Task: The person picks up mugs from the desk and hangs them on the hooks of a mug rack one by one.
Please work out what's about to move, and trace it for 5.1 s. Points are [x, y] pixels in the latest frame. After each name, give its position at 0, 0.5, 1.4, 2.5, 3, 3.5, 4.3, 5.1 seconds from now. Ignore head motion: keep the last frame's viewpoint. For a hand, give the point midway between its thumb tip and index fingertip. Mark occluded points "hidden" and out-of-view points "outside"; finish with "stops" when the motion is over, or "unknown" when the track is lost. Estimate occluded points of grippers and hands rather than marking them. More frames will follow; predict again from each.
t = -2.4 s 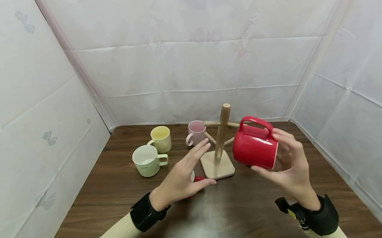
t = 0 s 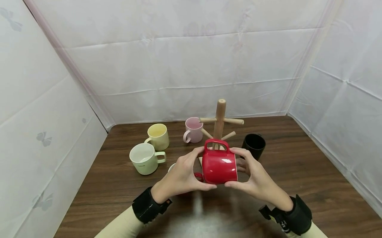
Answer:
left hand: [208, 168] [207, 169] [206, 168] [205, 165] [204, 162] [205, 161] [205, 161] [203, 158]

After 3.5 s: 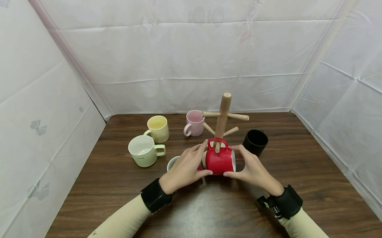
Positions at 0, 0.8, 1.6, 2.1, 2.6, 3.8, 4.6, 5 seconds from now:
left hand: [205, 157] [205, 157] [204, 154] [182, 140] [157, 137] [145, 143] stops

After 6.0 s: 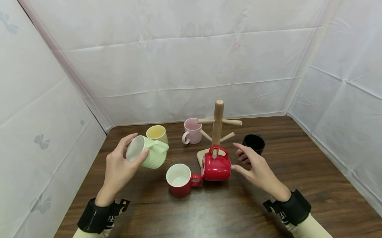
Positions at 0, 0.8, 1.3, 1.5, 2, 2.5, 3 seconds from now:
pale green ribbed mug: [147, 152] [175, 147] [190, 150] [192, 150] [191, 151] [193, 148] [195, 146]
left hand: [137, 143] [157, 136] [172, 137] [174, 137] [174, 137] [175, 135] [176, 135]
right hand: [228, 158] [208, 156] [195, 157] [195, 157] [196, 158] [198, 155] [199, 153]

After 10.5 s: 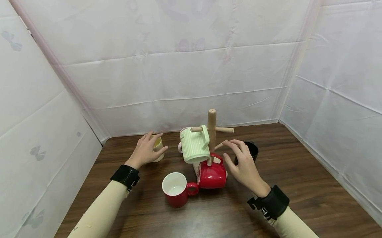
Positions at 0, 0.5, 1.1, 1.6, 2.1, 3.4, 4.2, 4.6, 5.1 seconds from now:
pale yellow mug: [156, 149] [156, 149] [156, 148] [157, 148] [157, 148] [155, 142] [154, 128] [159, 128] hidden
left hand: [159, 141] [158, 141] [157, 141] [157, 142] [156, 142] [149, 134] [140, 118] [138, 116] [152, 121]
right hand: [220, 150] [221, 151] [220, 153] [221, 153] [221, 154] [221, 155] [221, 154] [224, 153] [227, 151]

